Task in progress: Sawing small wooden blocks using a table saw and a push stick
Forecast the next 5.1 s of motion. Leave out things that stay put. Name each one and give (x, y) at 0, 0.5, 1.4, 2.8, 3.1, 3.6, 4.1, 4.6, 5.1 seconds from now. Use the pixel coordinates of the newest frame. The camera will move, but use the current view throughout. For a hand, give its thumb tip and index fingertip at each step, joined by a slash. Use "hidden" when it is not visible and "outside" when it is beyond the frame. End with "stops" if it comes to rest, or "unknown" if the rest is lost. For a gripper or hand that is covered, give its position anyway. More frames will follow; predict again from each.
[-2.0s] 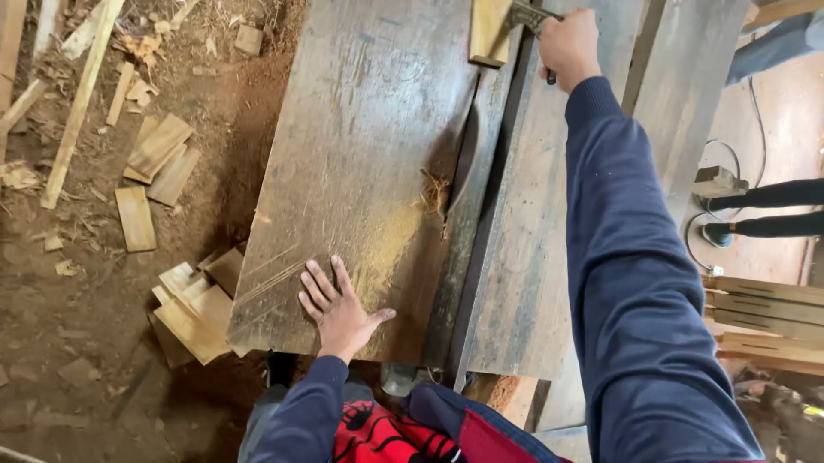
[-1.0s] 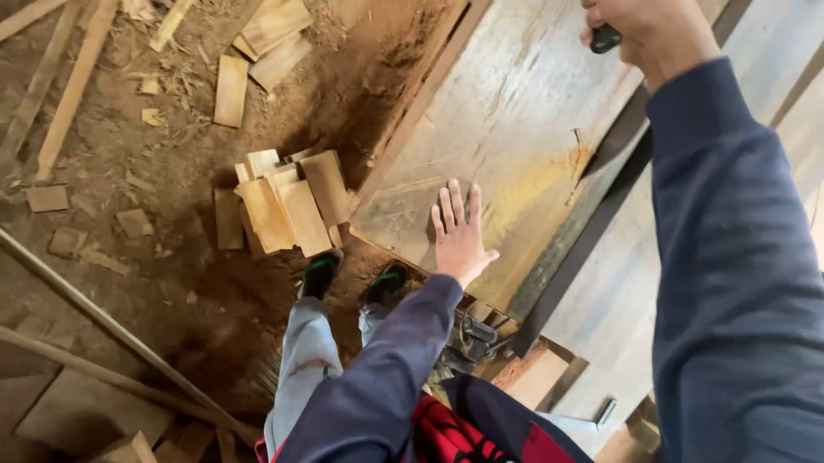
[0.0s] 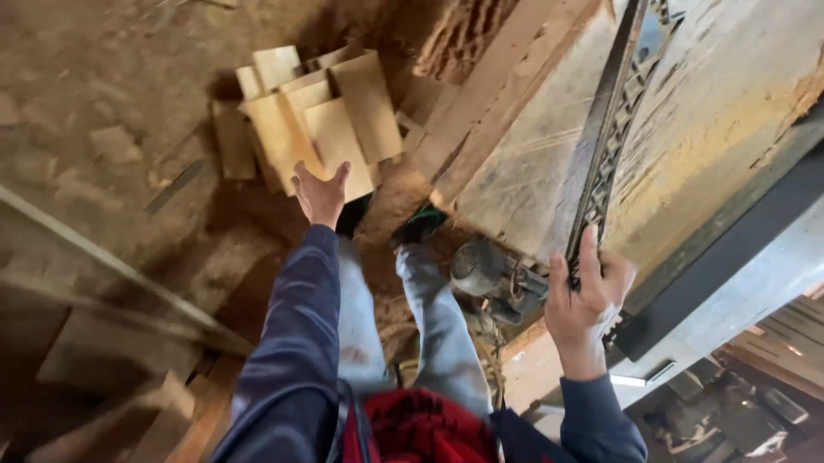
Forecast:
black plastic push stick: (613, 135) (620, 95) (622, 127) (622, 127) (622, 127) (627, 176) outside outside outside
small pale wooden block: (339, 144) (431, 171) (636, 230) (735, 150) (731, 141) (747, 136) (753, 133) (792, 136) outside
left hand: (349, 166)/(302, 163) (527, 146)/(514, 116) (706, 280)/(695, 252) (734, 231)/(731, 203) (730, 219)/(732, 198) (747, 213)/(745, 199) (755, 208)/(753, 195) (737, 204)/(723, 193) (698, 197)/(711, 140)
right hand: (557, 257)/(590, 232) (581, 237)/(610, 211) (737, 386)/(783, 363) (748, 240)/(793, 216) (622, 301)/(649, 282) (596, 308)/(597, 300) outside/(735, 444) (777, 390)/(775, 366) (808, 370)/(794, 347)

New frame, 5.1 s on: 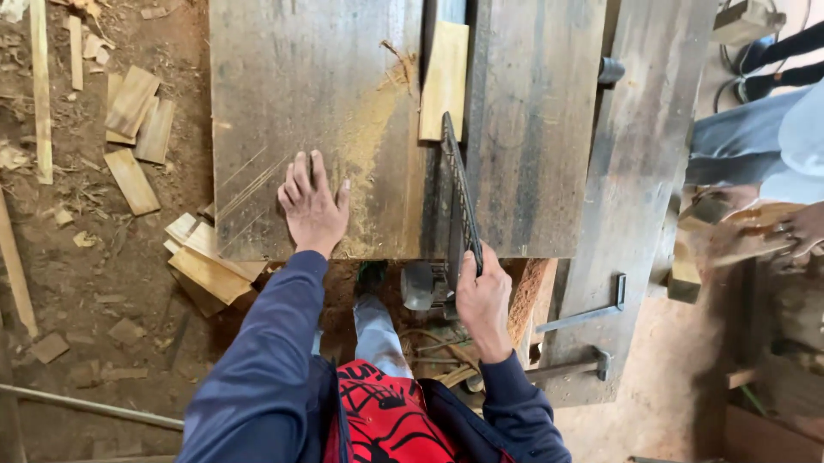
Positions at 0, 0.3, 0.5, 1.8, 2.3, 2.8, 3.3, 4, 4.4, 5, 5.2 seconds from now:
black plastic push stick: (461, 190) (459, 178) (459, 171) (465, 131) (468, 106) (480, 33) outside outside outside outside outside
small pale wooden block: (444, 81) (439, 70) (440, 62) (449, 26) (449, 1) outside outside outside outside outside outside
left hand: (346, 184)/(315, 154) (347, 183)/(314, 154) (347, 183)/(314, 154) (348, 181)/(315, 152) (344, 179)/(315, 151) (345, 180)/(315, 151) (346, 175)/(316, 146) (346, 168)/(317, 137) stops
right hand: (469, 250)/(472, 237) (476, 240)/(478, 230) (471, 230)/(473, 221) (474, 192)/(474, 184) (479, 164)/(478, 162) (499, 82)/(494, 90) outside/(507, 20) outside outside outside outside

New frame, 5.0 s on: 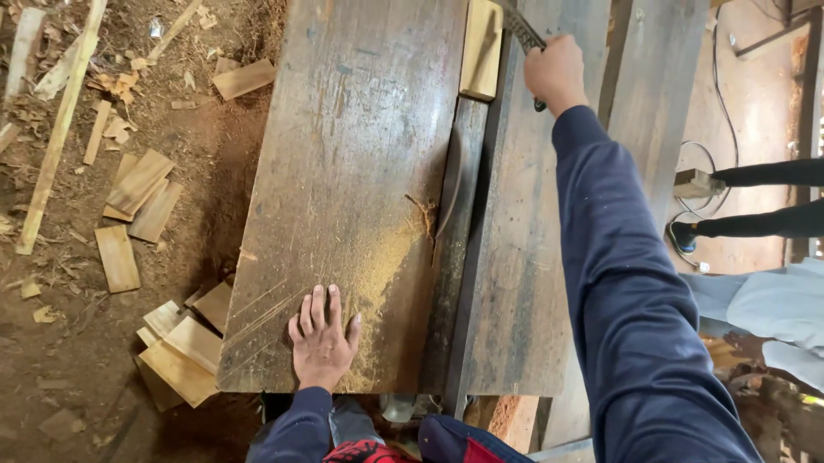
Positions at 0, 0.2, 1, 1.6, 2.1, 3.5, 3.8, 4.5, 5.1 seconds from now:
black plastic push stick: (521, 28) (521, 24) (512, 53) (430, 86) hidden hidden hidden (292, 302) (292, 302)
small pale wooden block: (482, 48) (480, 45) (472, 67) (348, 83) hidden (108, 286) (109, 264) (131, 239) (131, 239)
yellowish wooden block: (215, 306) (215, 306) (215, 306) (215, 306) (215, 306) (215, 306) (215, 306) (232, 343) (237, 287)
left hand: (357, 317)/(333, 288) (358, 319)/(332, 288) (357, 320)/(331, 290) (355, 320)/(332, 291) (285, 383)/(285, 371) (87, 306)/(109, 315) (100, 264)/(90, 279) (227, 321)/(207, 288) (240, 327)/(247, 310)
right hand: (535, 51)/(545, 45) (531, 45)/(542, 61) (527, 85)/(539, 102) (425, 51)/(423, 70) unknown

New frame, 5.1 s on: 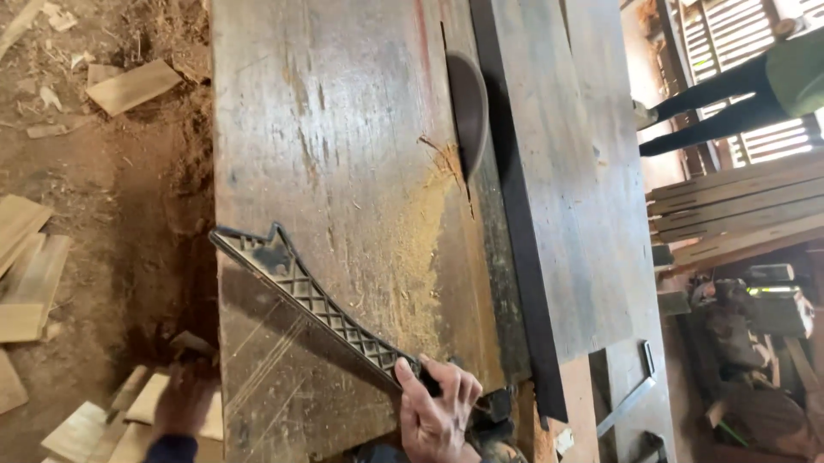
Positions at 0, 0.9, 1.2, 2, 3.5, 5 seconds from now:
black plastic push stick: (322, 309) (362, 320) (362, 320) (362, 320) (362, 320) (699, 357)
yellowish wooden block: (193, 350) outside (486, 420) (602, 347) (514, 233) (535, 213)
left hand: (213, 402)/(217, 376) outside (504, 381)/(432, 369) (619, 365)/(559, 313) (514, 312)/(501, 275) (497, 292)/(493, 256)
right hand: (408, 389)/(403, 361) outside outside (648, 320)/(643, 273) (540, 299)/(544, 262) (681, 456)/(664, 418)

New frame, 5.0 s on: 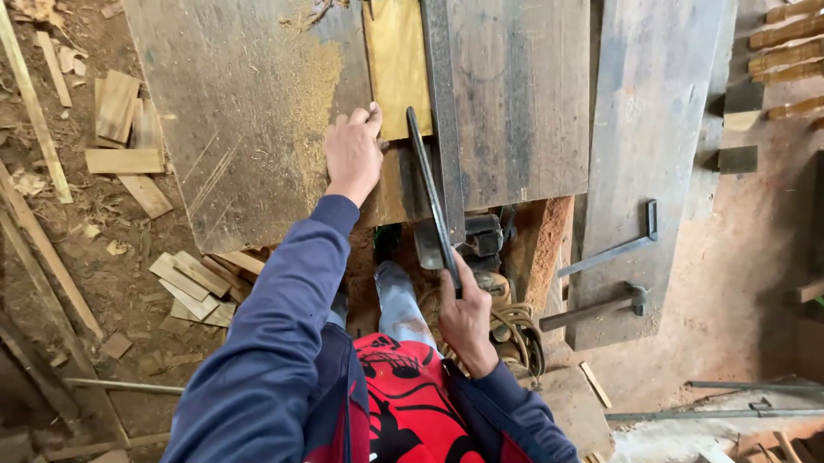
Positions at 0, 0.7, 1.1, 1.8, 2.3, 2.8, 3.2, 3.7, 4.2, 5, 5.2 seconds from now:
black plastic push stick: (433, 199) (424, 167) (423, 152) (423, 133) (419, 118) (414, 102) (413, 91) (416, 81) (411, 70) (410, 57) (415, 51)
yellowish wooden block: (397, 67) (400, 50) (397, 41) (398, 23) (390, 7) outside outside outside outside outside outside
left hand: (382, 144)/(378, 111) (439, 232)/(423, 202) (443, 223)/(429, 192) (443, 201)/(429, 170) (442, 188)/(428, 158) (440, 169)/(426, 139) (442, 152)/(426, 122) (441, 138)/(426, 110) (440, 130)/(424, 101) (435, 116)/(418, 92) (411, 127)/(404, 110)
right hand: (446, 271)/(448, 246) (433, 259)/(443, 232) (433, 255)/(443, 228) (431, 232)/(440, 208) (432, 221)/(442, 198) (430, 201)/(439, 179) (428, 185)/(438, 165) (431, 171)/(440, 151) (427, 163)/(437, 143) (426, 151)/(435, 133) (426, 138)/(435, 120)

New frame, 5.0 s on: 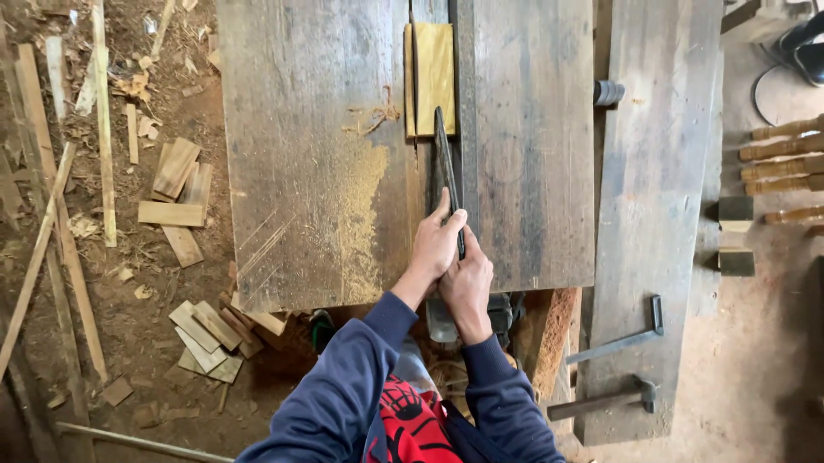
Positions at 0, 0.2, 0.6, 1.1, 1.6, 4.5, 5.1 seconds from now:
black plastic push stick: (447, 165) (452, 162) (457, 104) (460, 29) outside hidden (654, 309)
yellowish wooden block: (433, 80) (437, 67) (435, 25) outside outside (190, 153) (190, 153)
left hand: (463, 210)/(449, 189) (443, 218)/(436, 202) (402, 271)/(326, 224) (404, 269)/(325, 226) (402, 268)/(322, 225) (316, 236)/(302, 224) (375, 86)/(379, 88)
right hand: (453, 239)/(461, 223) (455, 229)/(462, 213) (467, 157)/(468, 147) (477, 70)/(473, 79) outside (336, 1)/outside (645, 411)/(623, 421)

